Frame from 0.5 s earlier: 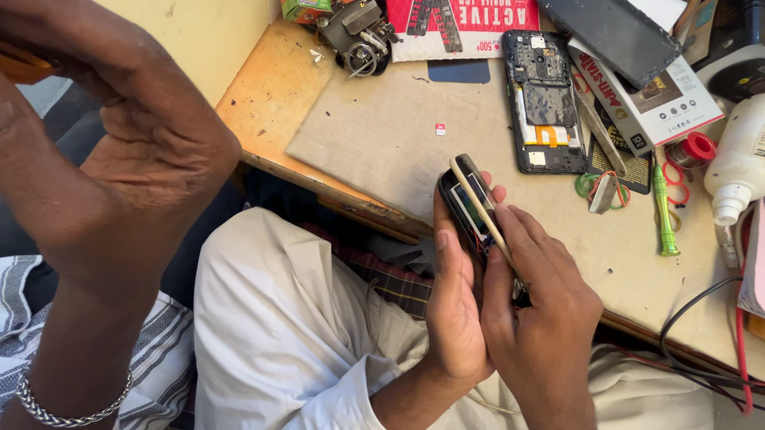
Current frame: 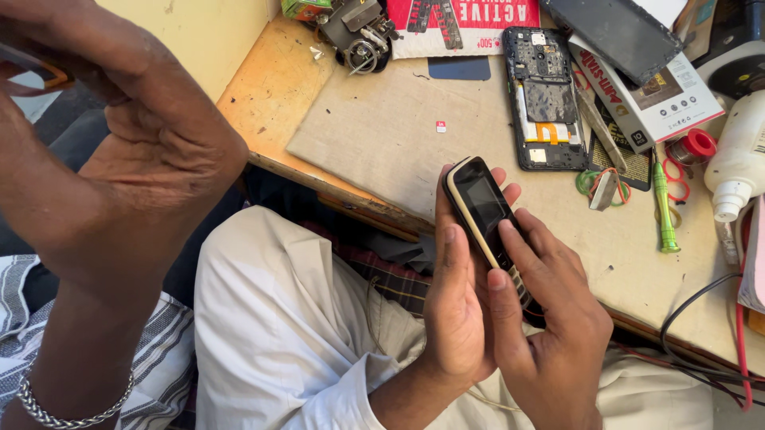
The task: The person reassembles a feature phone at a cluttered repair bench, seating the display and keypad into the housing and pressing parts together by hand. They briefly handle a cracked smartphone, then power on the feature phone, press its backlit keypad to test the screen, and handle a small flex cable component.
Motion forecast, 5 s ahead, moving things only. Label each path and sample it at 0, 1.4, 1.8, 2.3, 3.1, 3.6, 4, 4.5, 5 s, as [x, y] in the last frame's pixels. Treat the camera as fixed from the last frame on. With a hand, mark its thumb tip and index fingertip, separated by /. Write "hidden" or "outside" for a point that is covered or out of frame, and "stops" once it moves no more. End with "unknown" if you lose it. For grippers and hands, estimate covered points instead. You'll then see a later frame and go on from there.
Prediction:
black feature phone body: [490, 241] [502, 246] [482, 222] [474, 207] [475, 222] [490, 228] [482, 226] [473, 223] [462, 220]
gold phone front cover: [491, 229] [506, 241] [509, 214] [537, 180] [581, 194] stops
black and gold keypad: [516, 275] [520, 280] [504, 257] [496, 238] [492, 259] [504, 269] [498, 263] [492, 258] [593, 231]
left hand: [446, 228]/[458, 166] [439, 225]/[478, 165] [435, 202]/[454, 150] [428, 179]/[448, 136] [479, 204]/[467, 156] [502, 216]/[493, 165] [462, 201]/[472, 160] [460, 205]/[455, 153] [446, 201]/[437, 153]
right hand: [494, 273]/[506, 228] [484, 290]/[532, 244] [517, 258]/[529, 219] [584, 183]/[547, 188] [582, 225]/[601, 207] [540, 246]/[553, 214] [475, 295]/[518, 250] [480, 280]/[506, 244] [589, 238]/[630, 213]

